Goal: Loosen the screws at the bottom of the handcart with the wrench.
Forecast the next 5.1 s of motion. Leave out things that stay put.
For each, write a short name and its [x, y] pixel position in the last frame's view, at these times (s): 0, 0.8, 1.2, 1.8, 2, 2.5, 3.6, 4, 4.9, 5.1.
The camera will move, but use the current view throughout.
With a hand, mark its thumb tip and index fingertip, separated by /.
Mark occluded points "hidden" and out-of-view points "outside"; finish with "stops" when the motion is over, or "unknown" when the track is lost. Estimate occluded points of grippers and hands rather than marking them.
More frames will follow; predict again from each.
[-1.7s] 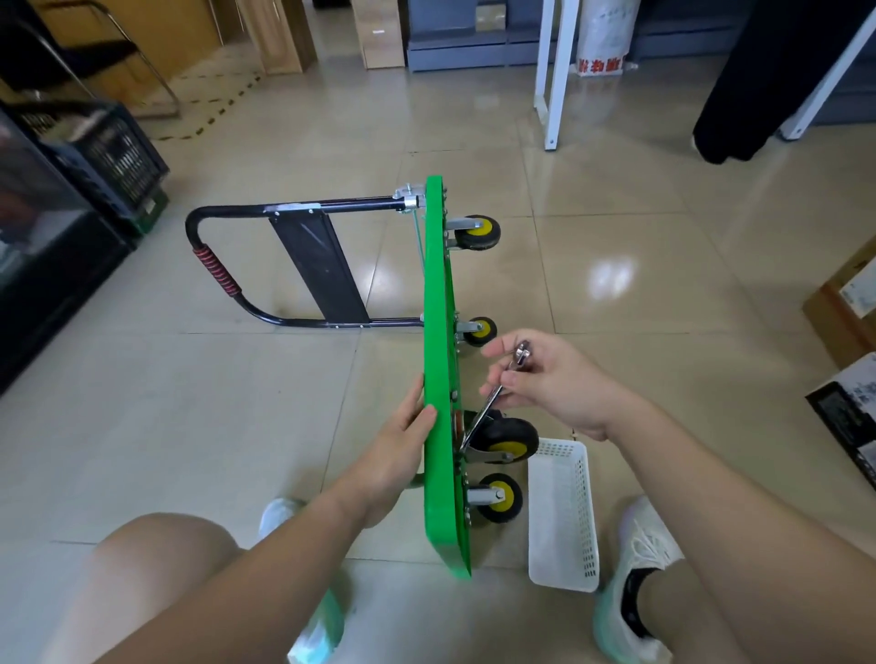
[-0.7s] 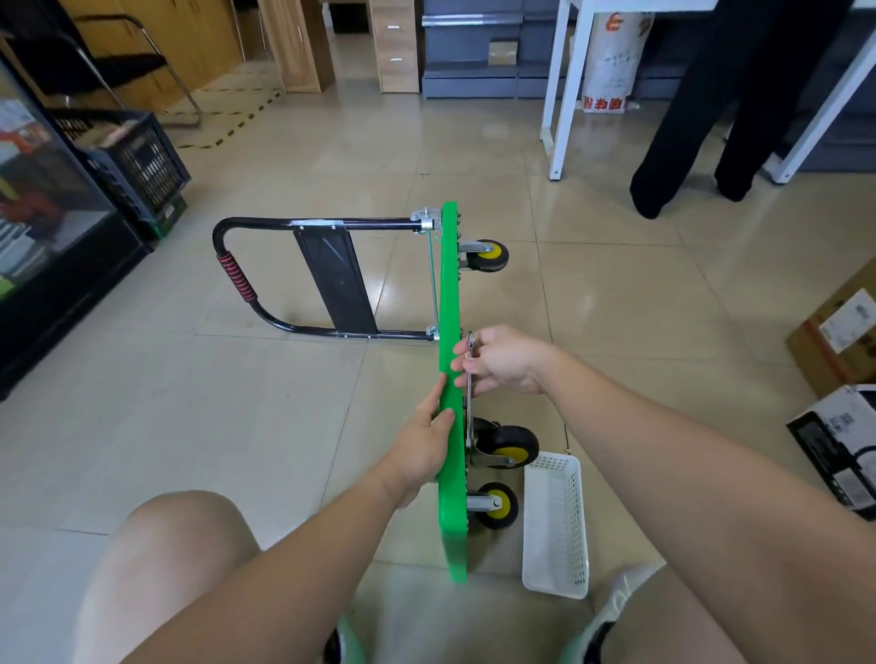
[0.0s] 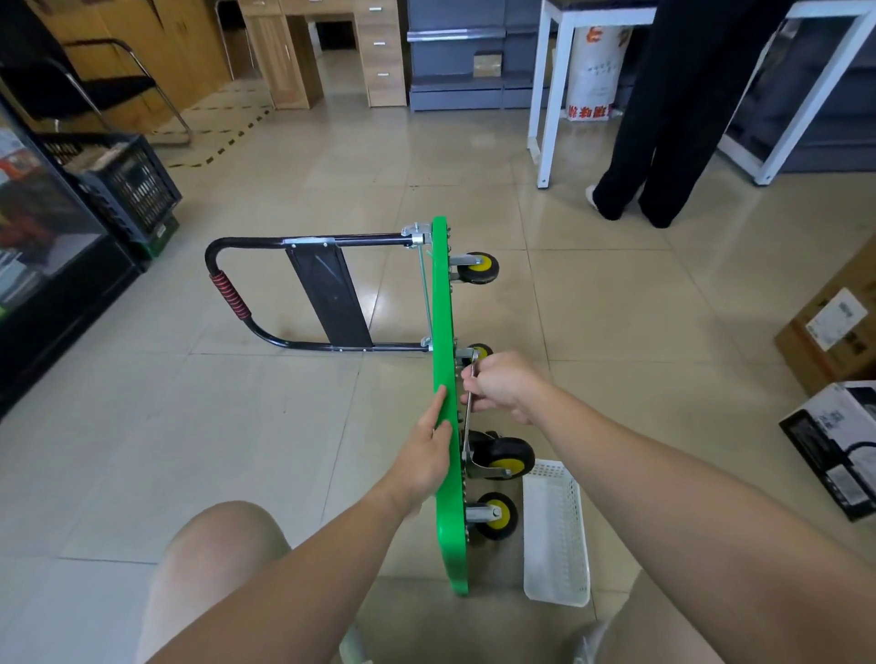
silver wrench: [469, 404] [465, 417] [468, 425] [466, 434] [466, 432] [475, 439] [478, 426] [476, 412] [470, 414] [467, 414]
left hand: [444, 420]/[443, 385] [442, 419]/[441, 384] [448, 419]/[441, 386] [448, 437]/[449, 400] [445, 435]/[450, 398] [452, 441]/[454, 405] stops
right hand: [464, 376]/[460, 377] [458, 396]/[451, 392] [457, 411]/[452, 405] [457, 412]/[451, 405] [456, 412]/[451, 410] [465, 416]/[453, 418] [473, 397]/[467, 395] [465, 382]/[461, 384] [459, 386]/[457, 388] [455, 389]/[454, 389]

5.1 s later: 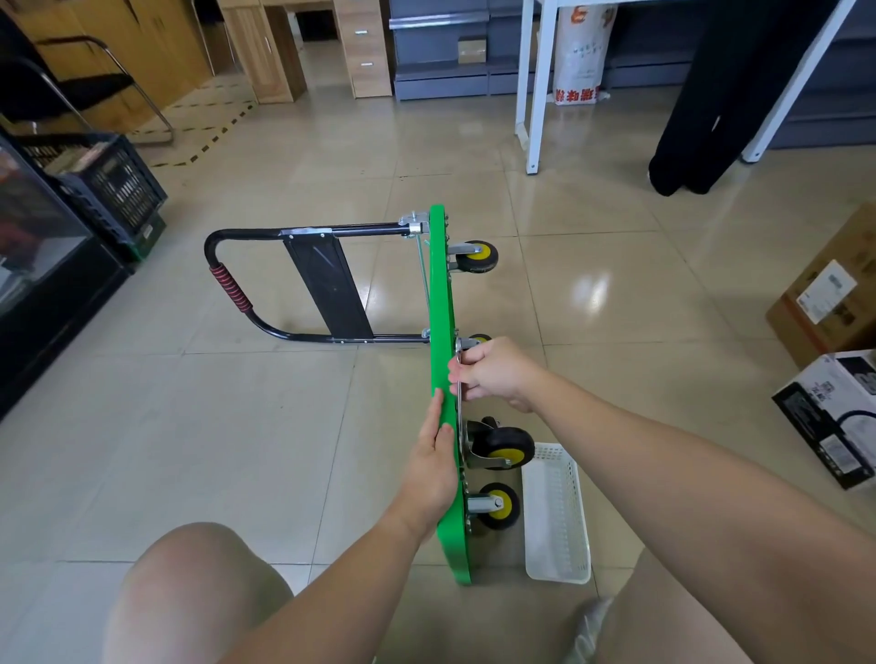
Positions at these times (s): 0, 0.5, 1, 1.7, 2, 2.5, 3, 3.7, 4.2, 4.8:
silver wrench: [460, 394] [464, 396] [459, 395] [464, 398] [465, 397] [465, 398] [465, 398] [463, 415] [471, 449] [476, 406]
right hand: [447, 370]/[445, 371] [456, 374]/[452, 375] [450, 376]/[447, 376] [453, 378]/[450, 376] [456, 373]/[455, 375] [457, 382]/[452, 382] [461, 383]/[453, 381] [450, 403]/[440, 399] [463, 447]/[454, 445] [473, 379]/[468, 378]

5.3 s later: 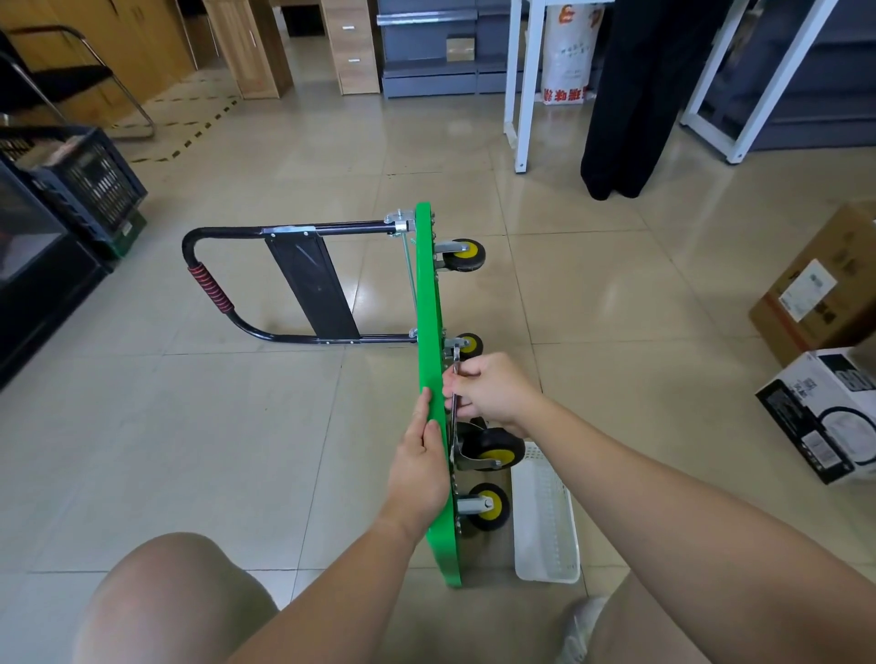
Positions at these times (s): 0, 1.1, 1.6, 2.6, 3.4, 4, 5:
silver wrench: [454, 400] [461, 421] [478, 435] [450, 404] [492, 460] [460, 400] [469, 503]
right hand: [443, 378]/[440, 387] [449, 411]/[443, 409] [470, 434]/[463, 425] [439, 379]/[436, 382] [483, 469]/[475, 458] [453, 370]/[449, 376] [473, 504]/[440, 490]

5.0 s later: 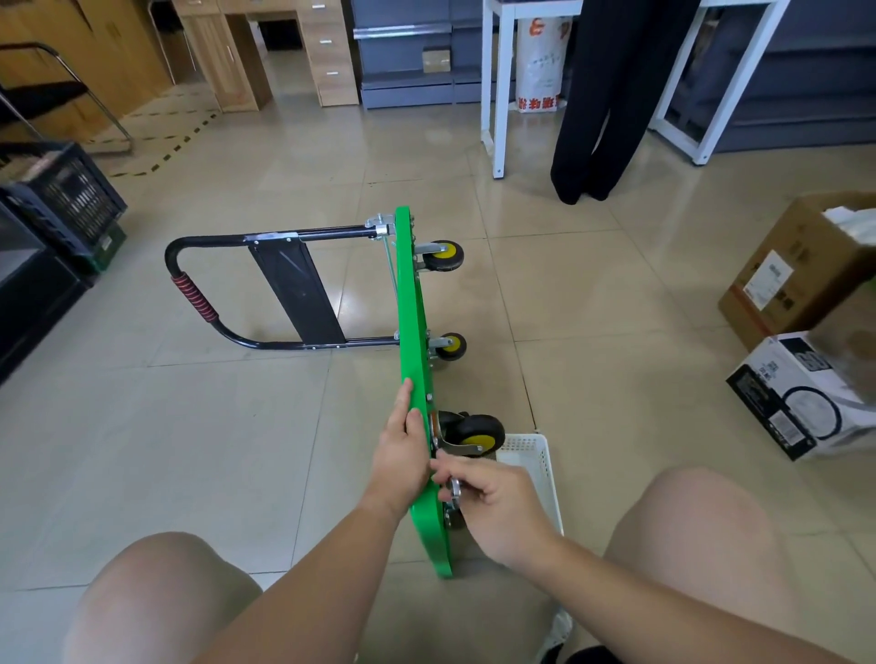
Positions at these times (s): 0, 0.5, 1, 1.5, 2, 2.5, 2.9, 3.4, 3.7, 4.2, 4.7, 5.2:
silver wrench: [452, 481] [461, 399] [436, 389] [434, 396] [441, 430] [464, 414] [438, 390] [437, 398] [446, 472] [450, 394] [437, 384] [440, 383]
right hand: [456, 482]/[424, 467] [457, 374]/[451, 366] [426, 365]/[422, 371] [421, 372]/[417, 375] [434, 436]/[419, 431] [461, 400]/[456, 388] [428, 363]/[424, 367] [426, 384]/[421, 382] [449, 482]/[419, 466] [444, 373]/[439, 363] [426, 352]/[424, 356] [429, 353]/[426, 359]

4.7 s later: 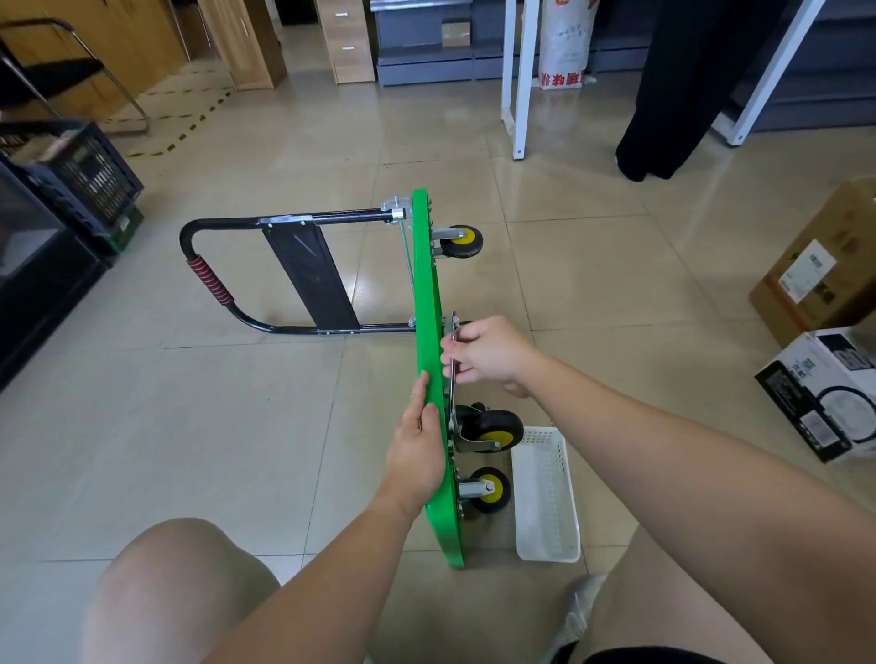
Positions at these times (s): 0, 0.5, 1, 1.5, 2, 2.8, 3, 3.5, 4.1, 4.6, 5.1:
silver wrench: [453, 378] [456, 377] [454, 384] [457, 441] [472, 414] [445, 386] [455, 381] [458, 443] [467, 384] [451, 383] [473, 466]
right hand: [443, 345]/[441, 348] [446, 346]/[442, 351] [443, 353]/[439, 357] [451, 450]/[432, 438] [471, 402]/[464, 393] [434, 369]/[431, 369] [449, 359]/[443, 363] [460, 451]/[436, 444] [465, 361]/[457, 354] [441, 358]/[438, 364] [478, 469]/[449, 449]

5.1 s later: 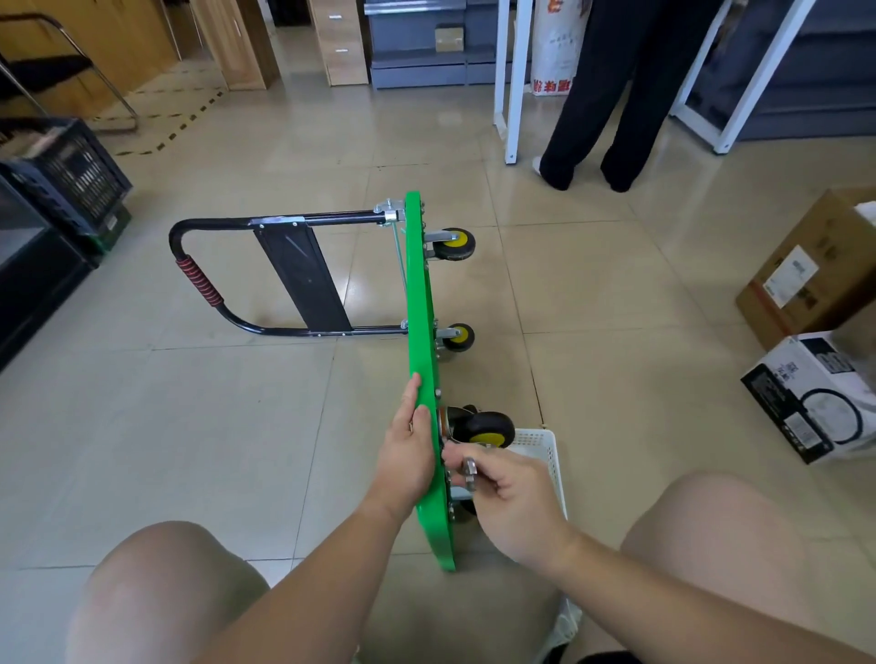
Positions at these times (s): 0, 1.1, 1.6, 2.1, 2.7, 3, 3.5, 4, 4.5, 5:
silver wrench: [465, 468] [443, 390] [462, 472] [481, 431] [450, 378] [445, 382] [459, 482] [483, 395] [441, 385] [463, 456]
left hand: [419, 405]/[418, 371] [417, 406]/[417, 372] [419, 406]/[418, 371] [418, 408]/[416, 375] [422, 407]/[419, 370] [425, 427]/[425, 385] [424, 431]/[421, 391] [421, 429]/[420, 392] [420, 428]/[418, 392] [426, 425]/[422, 389]
right hand: [471, 471]/[442, 451] [433, 372]/[428, 369] [467, 474]/[437, 469] [479, 429]/[471, 412] [443, 350]/[440, 355] [435, 357]/[433, 361] [467, 483]/[435, 466] [482, 368]/[478, 369] [428, 363]/[427, 369] [463, 464]/[441, 455]

